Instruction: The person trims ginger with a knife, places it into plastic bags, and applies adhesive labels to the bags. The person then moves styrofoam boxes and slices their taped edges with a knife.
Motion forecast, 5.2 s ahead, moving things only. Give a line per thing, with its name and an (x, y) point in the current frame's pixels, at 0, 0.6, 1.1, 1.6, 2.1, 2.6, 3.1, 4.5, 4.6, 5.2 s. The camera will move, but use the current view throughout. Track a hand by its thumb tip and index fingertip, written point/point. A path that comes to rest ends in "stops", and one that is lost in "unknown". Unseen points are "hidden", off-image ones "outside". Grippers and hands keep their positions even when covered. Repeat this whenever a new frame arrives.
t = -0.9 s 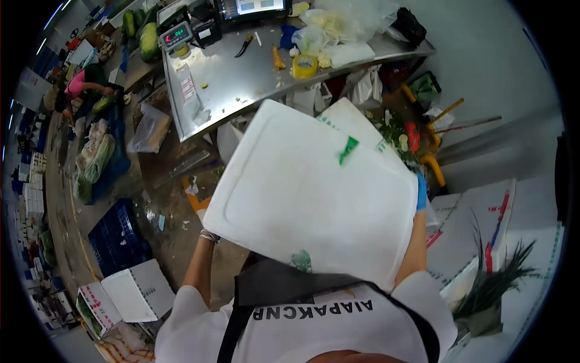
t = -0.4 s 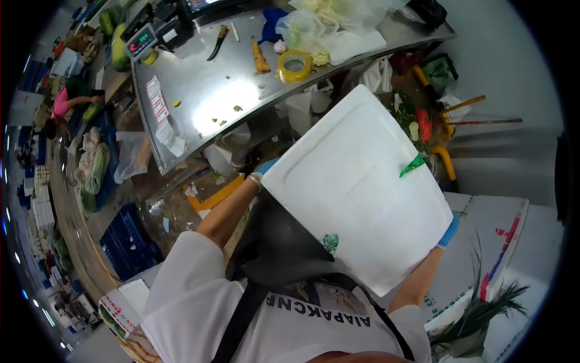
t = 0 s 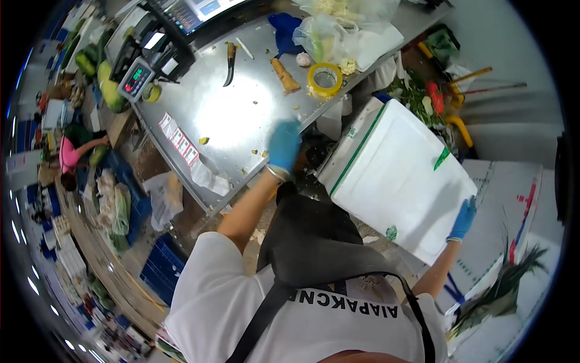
white styrofoam box with green tape: (401, 181) (427, 196) (422, 207) (419, 201) (399, 169) (397, 165) (401, 171) (381, 227) stops
small curved knife: (230, 64) (265, 100) (430, 280) (434, 259) (473, 171) (463, 177) (422, 229) (362, 254) (341, 246) (404, 214)
left hand: (294, 132)/(296, 126) (256, 115)/(259, 120) (432, 141)/(430, 127) (405, 115)/(386, 101) (351, 193)/(329, 184) (349, 179)/(338, 180) (356, 183)/(344, 181) (231, 223)/(239, 217) (219, 225)/(227, 219) (242, 195)/(239, 175)
right hand: (466, 203)/(472, 198) (377, 208)/(401, 186) (427, 274)/(425, 272) (428, 252)/(429, 251) (473, 177)/(467, 173) (467, 181)/(462, 179) (424, 229)/(419, 228) (366, 254)/(362, 250) (343, 244)/(338, 242) (399, 217)/(405, 211)

